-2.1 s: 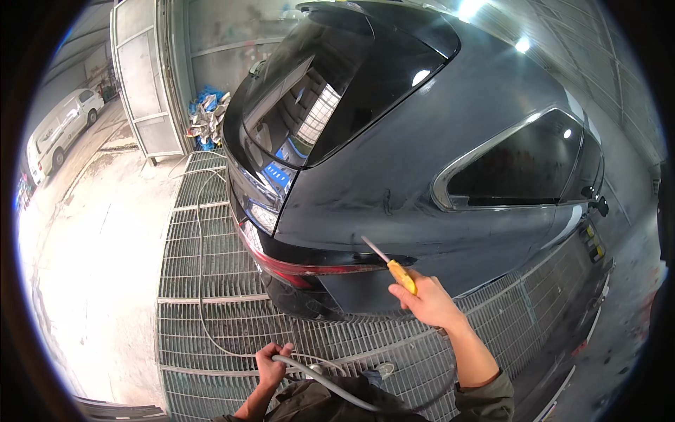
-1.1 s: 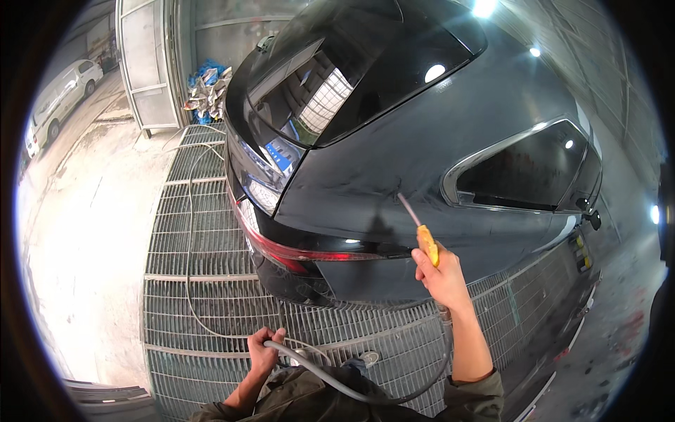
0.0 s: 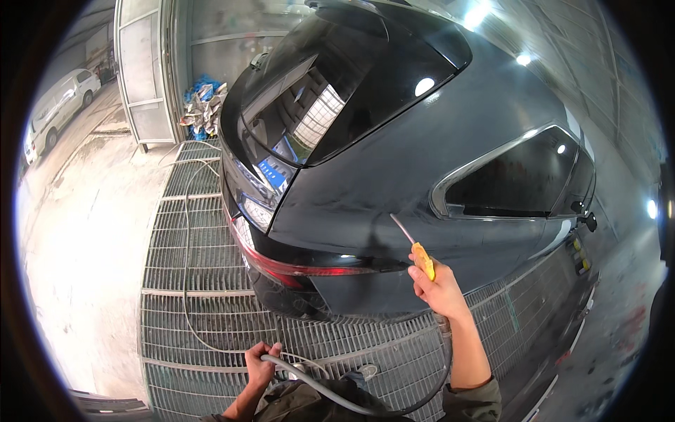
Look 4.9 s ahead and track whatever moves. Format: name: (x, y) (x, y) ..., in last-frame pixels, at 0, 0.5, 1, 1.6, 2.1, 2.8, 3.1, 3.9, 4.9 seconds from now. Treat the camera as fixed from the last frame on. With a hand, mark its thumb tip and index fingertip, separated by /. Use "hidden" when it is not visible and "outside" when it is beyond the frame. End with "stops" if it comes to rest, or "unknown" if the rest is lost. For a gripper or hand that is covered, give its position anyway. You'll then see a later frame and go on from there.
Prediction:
yellow air blow gun: (423, 261) (413, 233) (374, 281) (328, 291) (418, 304) (425, 306) (449, 290) (492, 262) (508, 252)
gray air hose: (335, 398) (333, 393) (331, 402) (319, 399) (327, 395) (335, 391) (356, 387) (423, 364) (461, 348)
left hand: (278, 343)/(271, 358) (275, 346)/(269, 361) (276, 348)/(270, 362) (271, 346)/(265, 360) (276, 340)/(269, 355) (280, 328)/(273, 345) (307, 328)/(297, 342) (362, 321)/(353, 334) (399, 328)/(389, 339)
right hand: (415, 264)/(415, 258) (396, 245)/(402, 243) (361, 291)/(368, 279) (321, 303)/(333, 288) (408, 307)/(412, 311) (425, 304)/(423, 300) (450, 289)/(444, 288) (490, 260)/(484, 265) (505, 253)/(506, 252)

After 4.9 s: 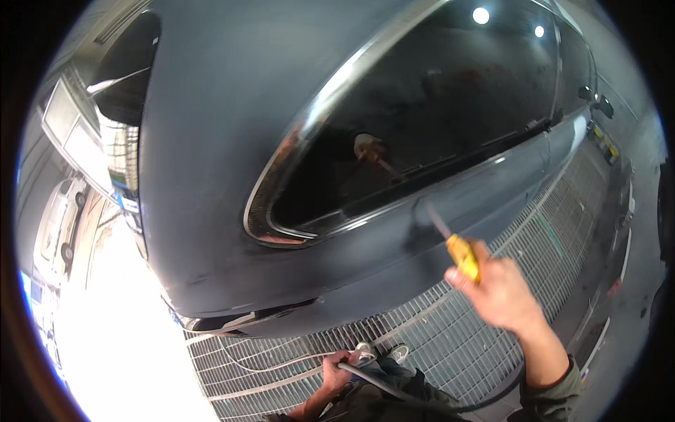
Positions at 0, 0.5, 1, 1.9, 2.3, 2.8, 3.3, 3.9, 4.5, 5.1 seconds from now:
yellow air blow gun: (462, 257) (326, 318) (351, 307) (338, 312) (303, 314) (319, 274) (256, 313) (363, 312) (375, 297) (400, 279)
gray air hose: (406, 398) (366, 406) (359, 409) (357, 410) (353, 406) (347, 409) (354, 414) (370, 419) (373, 418) (382, 419)
left hand: (358, 352)/(349, 366) (347, 351)/(339, 359) (343, 348)/(333, 360) (341, 348)/(332, 359) (339, 348)/(334, 359) (334, 347)/(330, 360) (338, 352)/(335, 359) (344, 353)/(336, 365) stops
right hand: (446, 272)/(466, 249) (316, 343)/(343, 297) (334, 328)/(369, 288) (322, 334)/(354, 293) (290, 340)/(313, 287) (283, 313)/(319, 249) (250, 345)/(259, 275) (343, 332)/(366, 292) (353, 316)/(380, 281) (394, 280)/(385, 275)

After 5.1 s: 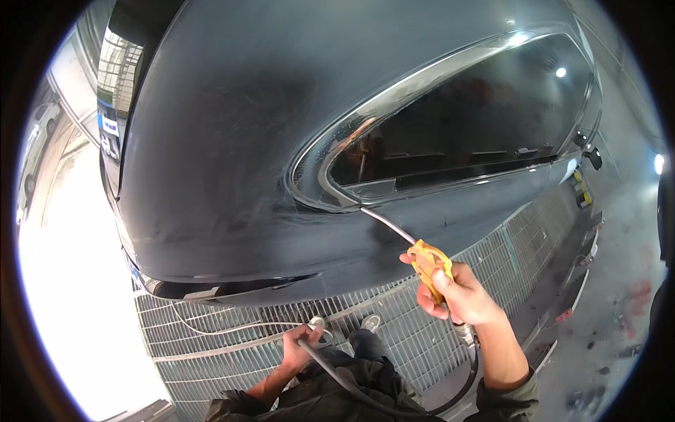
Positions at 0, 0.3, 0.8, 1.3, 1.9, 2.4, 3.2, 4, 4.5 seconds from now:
yellow air blow gun: (429, 265) (436, 259) (386, 269) (392, 282) (448, 264) (480, 245) (521, 219) (545, 205) (555, 198)
gray air hose: (374, 404) (406, 389) (398, 383) (373, 396) (393, 399) (408, 394) (447, 371) (489, 339) (510, 318)
left hand: (320, 329)/(312, 342) (334, 326)/(330, 340) (319, 336)/(317, 350) (308, 338)/(304, 352) (328, 334)/(322, 346) (334, 331)/(328, 343) (352, 323)/(344, 335) (382, 315)/(373, 326) (403, 310)/(394, 319)
right hand: (435, 266)/(405, 258) (423, 281)/(419, 252) (376, 297)/(381, 239) (377, 305)/(393, 260) (435, 279)/(448, 251) (470, 255)/(476, 240) (514, 220)/(513, 231) (541, 205)/(537, 217) (552, 197)/(547, 210)

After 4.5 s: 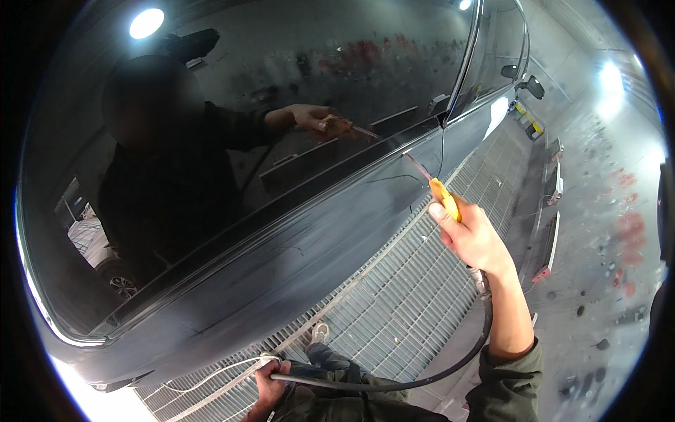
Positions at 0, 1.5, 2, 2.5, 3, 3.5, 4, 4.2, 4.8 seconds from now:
yellow air blow gun: (444, 198) (472, 211) (402, 276) (429, 237) (440, 221) (442, 202) (455, 168) (468, 159) (464, 163)
gray air hose: (392, 387) (405, 376) (371, 402) (399, 395) (436, 367) (448, 358) (452, 351) stops
left hand: (286, 366)/(278, 376) (298, 365)/(294, 378) (280, 401)/(272, 395) (292, 417)/(291, 415) (332, 393)/(333, 394) (344, 391)/(346, 391) stops
right hand: (430, 205)/(436, 217) (466, 210)/(459, 223) (403, 279)/(406, 261) (430, 238)/(421, 244) (447, 221)/(431, 218) (449, 205)/(432, 206) (454, 172)/(444, 187) (463, 160)/(457, 179) (462, 163)/(454, 179)

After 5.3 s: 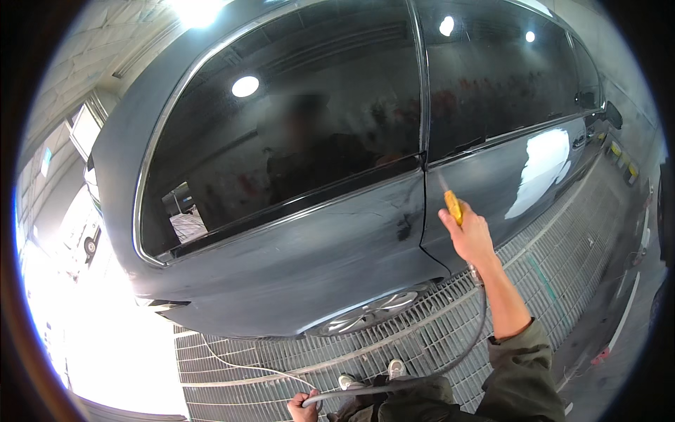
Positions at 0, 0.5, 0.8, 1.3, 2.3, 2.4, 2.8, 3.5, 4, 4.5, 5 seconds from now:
yellow air blow gun: (454, 206) (445, 225) (444, 269) (425, 286) (431, 287) (429, 291) (442, 287) (435, 319) (443, 305) (437, 301) (447, 293)
gray air hose: (401, 385) (400, 399) (398, 404) (388, 404) (389, 404) (386, 404) stops
left hand: (312, 395)/(314, 396) (313, 391)/(314, 391) (312, 390)/(309, 403) (310, 390)/(307, 404) (312, 398)/(310, 409) (310, 401)/(310, 411) (306, 397)/(303, 408) (306, 401)/(303, 411) (308, 398)/(305, 409) (312, 402)/(310, 413) (315, 404)/(313, 413)
right hand: (445, 209)/(458, 201) (435, 233)/(439, 237) (434, 276)/(438, 276) (419, 289)/(423, 275) (423, 292)/(427, 296) (422, 294)/(426, 298) (432, 289)/(435, 295) (435, 317)/(426, 324) (437, 311)/(440, 311) (430, 310)/(437, 309) (439, 300)/(443, 298)

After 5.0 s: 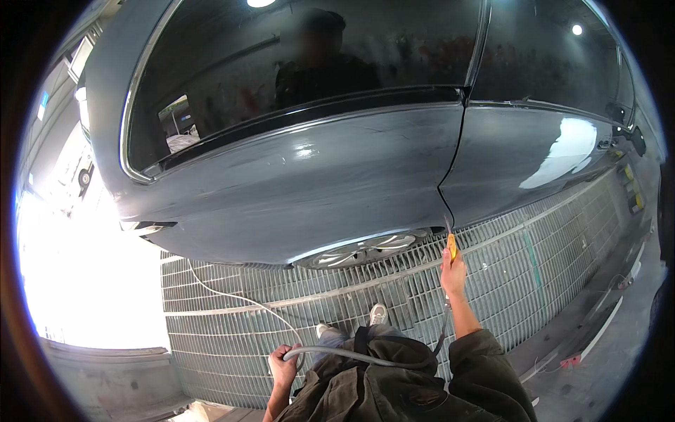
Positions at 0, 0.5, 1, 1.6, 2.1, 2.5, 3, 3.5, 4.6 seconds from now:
yellow air blow gun: (451, 246) (342, 270) (319, 267) (293, 275) (286, 287) (286, 282) (283, 280) (313, 272) (310, 254)
gray air hose: (369, 359) (320, 358) (301, 363) (299, 362) (297, 361) (294, 359) (290, 370) (286, 358) (296, 346)
left hand: (297, 346)/(294, 356) (268, 348)/(265, 358) (258, 353)/(256, 362) (259, 355)/(257, 362) (261, 355)/(257, 363) (257, 357)/(254, 367) (257, 377)/(257, 387) (254, 359)/(253, 368) (260, 341)/(258, 348)
right hand: (442, 251)/(445, 250) (340, 278)/(351, 264) (316, 274)/(328, 259) (291, 286)/(300, 266) (284, 295)/(295, 279) (284, 290)/(295, 277) (281, 287)/(292, 276) (310, 282)/(320, 264) (306, 267)/(316, 246)

